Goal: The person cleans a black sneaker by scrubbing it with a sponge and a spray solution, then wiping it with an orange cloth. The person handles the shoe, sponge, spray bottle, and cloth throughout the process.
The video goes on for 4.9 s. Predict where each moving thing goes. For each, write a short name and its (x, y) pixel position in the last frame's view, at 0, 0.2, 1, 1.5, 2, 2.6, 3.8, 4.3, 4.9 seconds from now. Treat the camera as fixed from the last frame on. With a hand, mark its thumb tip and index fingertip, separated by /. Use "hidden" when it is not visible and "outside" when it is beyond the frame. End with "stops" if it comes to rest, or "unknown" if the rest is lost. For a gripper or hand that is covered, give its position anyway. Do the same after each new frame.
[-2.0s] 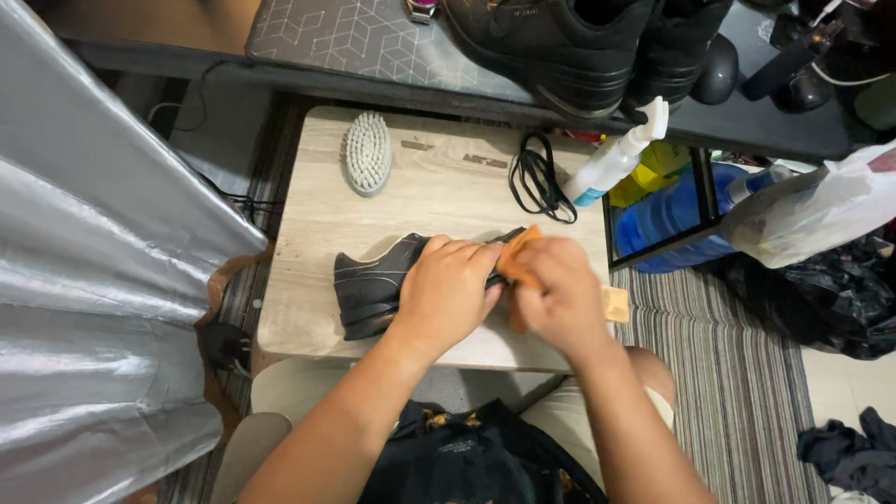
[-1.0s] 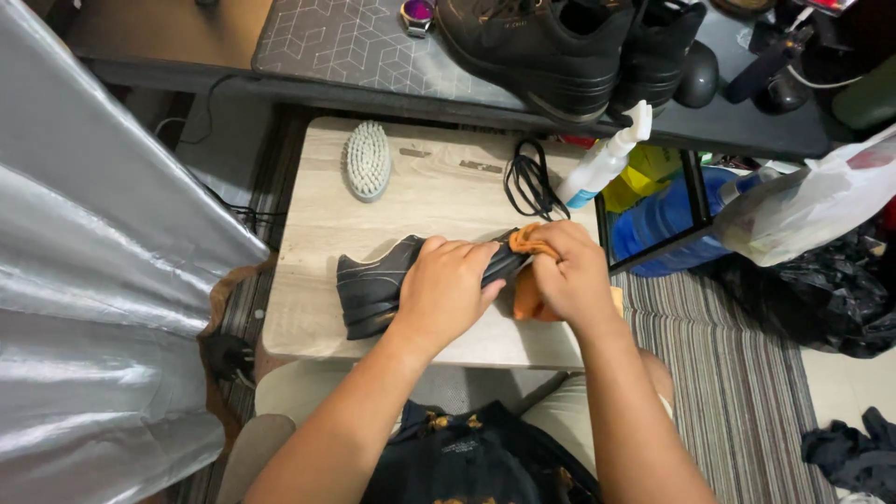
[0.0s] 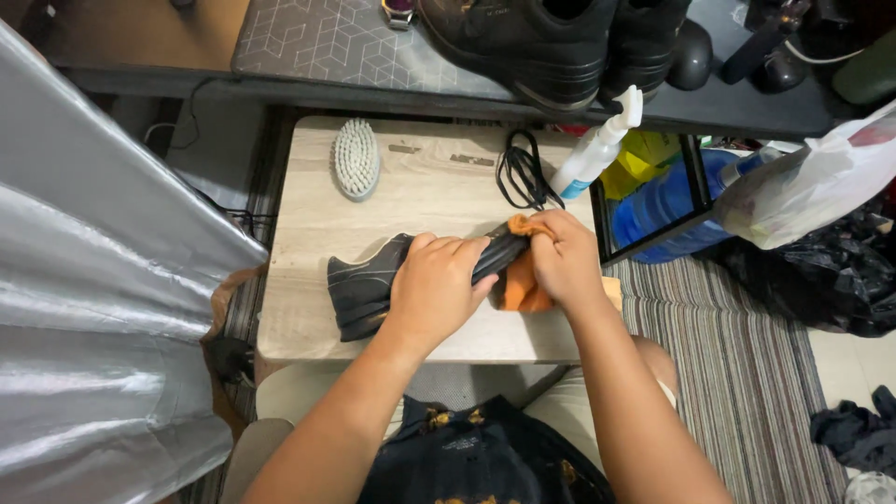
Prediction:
black sneaker with cream logo: (423, 279) (422, 277) (418, 276) (419, 274) (418, 270) (412, 267) (446, 270) stops
orange cloth: (522, 269) (525, 273) (501, 251) (483, 262) (398, 305) (367, 317) (458, 295) (457, 287) (448, 297)
left hand: (492, 282)/(485, 242) (490, 282)/(484, 241) (483, 281)/(484, 241) (406, 332)/(379, 263) (399, 329)/(377, 268) (385, 310)/(372, 268) (410, 339)/(362, 262) stops
right hand: (537, 238)/(524, 227) (547, 239)/(532, 227) (515, 266)/(501, 247) (488, 287)/(477, 269) (408, 336)/(390, 305) (377, 345)/(357, 323) (477, 314)/(460, 293) (470, 310)/(454, 286) (470, 316)/(452, 295)

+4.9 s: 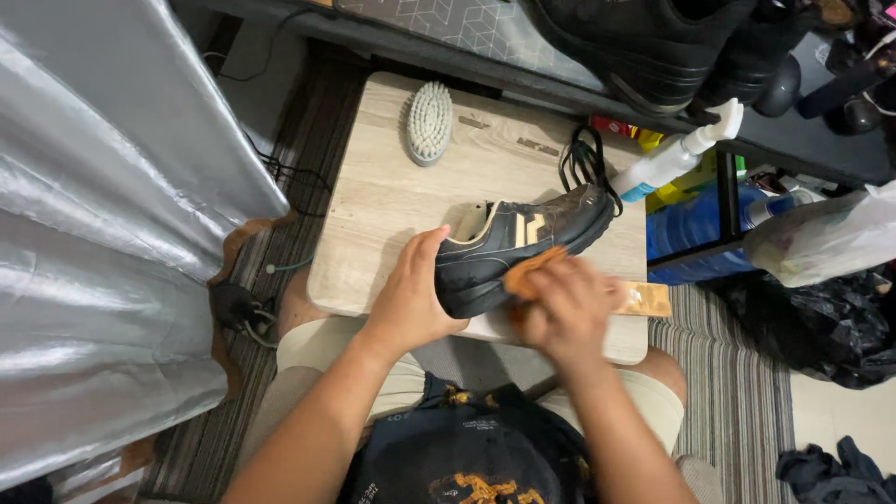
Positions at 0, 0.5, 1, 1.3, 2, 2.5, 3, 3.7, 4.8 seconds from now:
orange cloth: (525, 277) (485, 292) (469, 299) (528, 275) (548, 264) (534, 278) (580, 249) (517, 281) (534, 266)
right hand: (542, 301)/(533, 277) (492, 331)/(479, 302) (485, 334)/(475, 300) (531, 305)/(524, 273) (555, 293)/(547, 264) (536, 305)/(530, 278) (580, 277)/(569, 258) (505, 324)/(500, 288) (545, 294)/(535, 257)

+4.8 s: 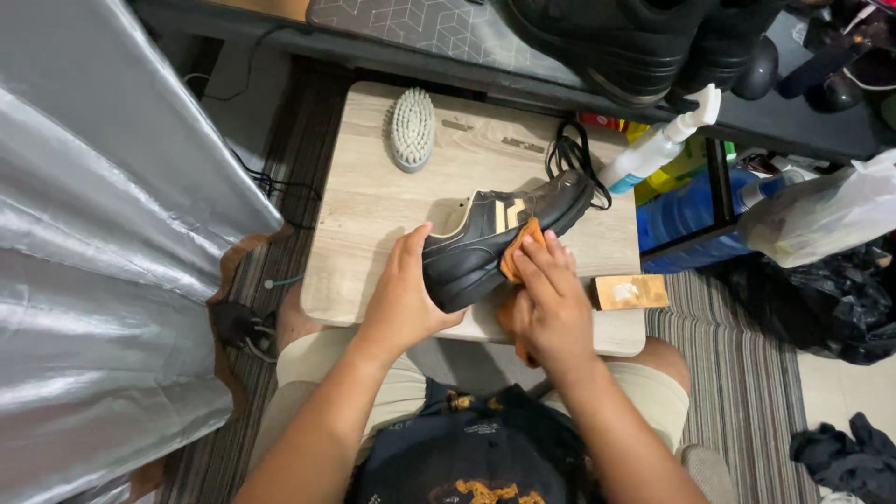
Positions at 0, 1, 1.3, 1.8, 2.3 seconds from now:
black sneaker with cream logo: (505, 235) (501, 237) (504, 230) (506, 237) (494, 261)
orange cloth: (518, 260) (558, 224) (505, 286) (535, 248) (525, 303)
left hand: (465, 304)/(425, 221) (464, 304)/(424, 221) (457, 301)/(424, 221) (467, 308)/(428, 223) (493, 318)/(417, 235)
right hand: (531, 288)/(517, 252) (572, 241)/(564, 215) (488, 308)/(478, 283) (535, 268)/(527, 253) (542, 305)/(535, 271)

